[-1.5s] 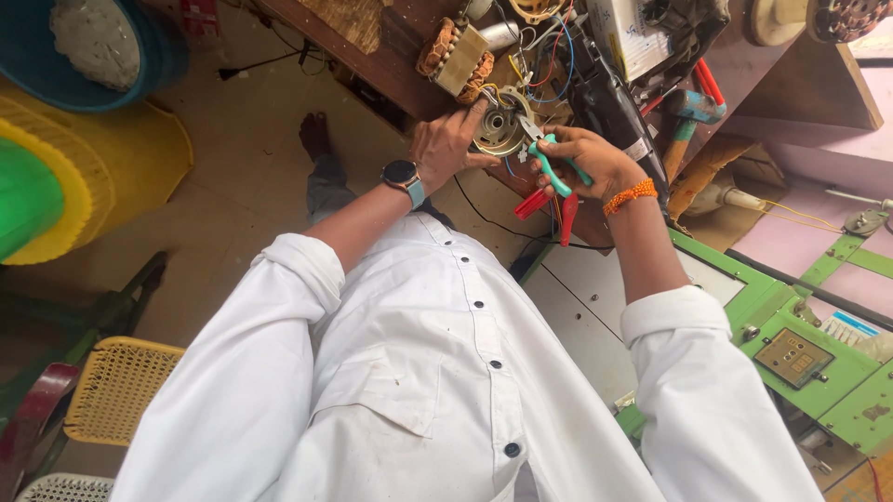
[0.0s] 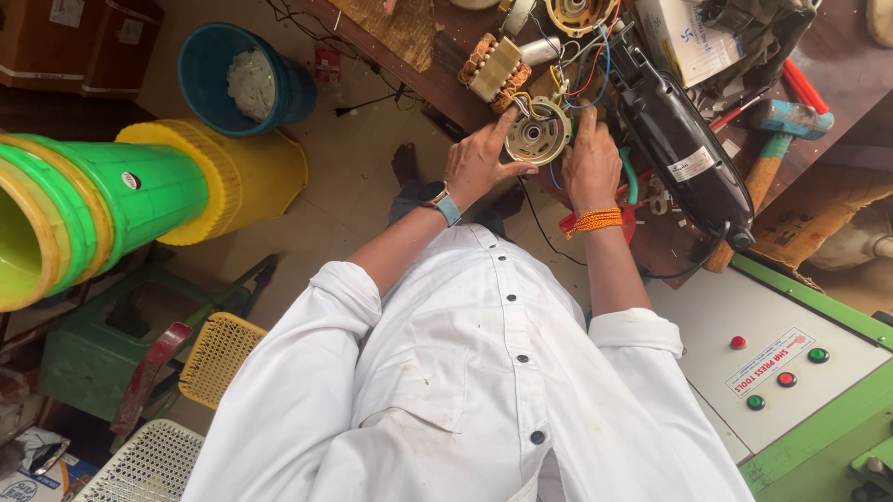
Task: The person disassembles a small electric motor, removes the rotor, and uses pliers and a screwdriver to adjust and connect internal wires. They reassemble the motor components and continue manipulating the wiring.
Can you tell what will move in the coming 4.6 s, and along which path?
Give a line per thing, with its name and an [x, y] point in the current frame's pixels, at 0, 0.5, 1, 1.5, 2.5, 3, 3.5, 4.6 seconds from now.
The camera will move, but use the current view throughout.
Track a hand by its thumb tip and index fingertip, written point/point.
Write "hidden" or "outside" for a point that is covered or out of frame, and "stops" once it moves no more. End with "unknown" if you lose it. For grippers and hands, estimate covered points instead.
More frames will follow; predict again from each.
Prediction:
round metal motor end cover: [536, 131] [543, 133] [543, 136] [523, 130] [526, 138] [534, 142] [541, 143] [568, 125]
green-handled screwdriver: hidden [585, 197] [668, 167] [629, 183] [563, 188] [559, 173] [556, 167] [573, 155]
left hand: [541, 175]/[515, 98] [543, 187]/[521, 108] [551, 181]/[529, 156] [495, 117]/[499, 128] [530, 158]/[508, 132] [538, 160]/[514, 129] [544, 162]/[521, 128] [574, 143]/[538, 99]
right hand: [570, 154]/[585, 107] [597, 213]/[589, 185] [669, 181]/[668, 161] [637, 190]/[631, 175] [560, 189]/[561, 171] [562, 184]/[558, 173] [549, 180]/[558, 178] [581, 178]/[580, 157]

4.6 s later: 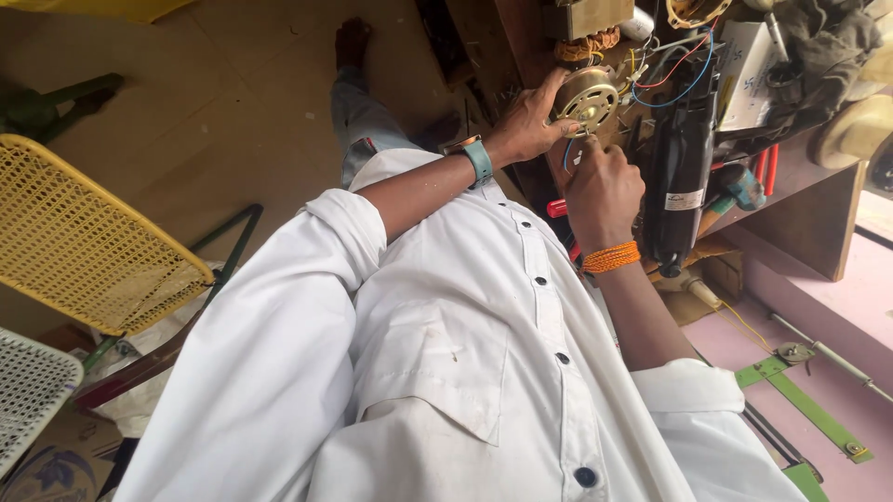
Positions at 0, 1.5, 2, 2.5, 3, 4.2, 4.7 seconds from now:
round metal motor end cover: [586, 100] [589, 95] [564, 89] [569, 92] [578, 102] [586, 108] [593, 93]
green-handled screwdriver: [586, 137] [623, 187] [600, 158] [603, 118] [600, 91] [595, 97] hidden
left hand: [583, 122]/[571, 56] [574, 131]/[595, 101] [541, 118]/[542, 47] [566, 133]/[549, 46] [585, 153]/[567, 64] [586, 155]/[582, 62] [585, 137]/[584, 55]
right hand: [584, 162]/[590, 142] [629, 188]/[622, 173] [605, 160]/[607, 141] [599, 122]/[591, 101] [595, 92]/[588, 88] [597, 106]/[589, 102] [586, 125]/[584, 88]

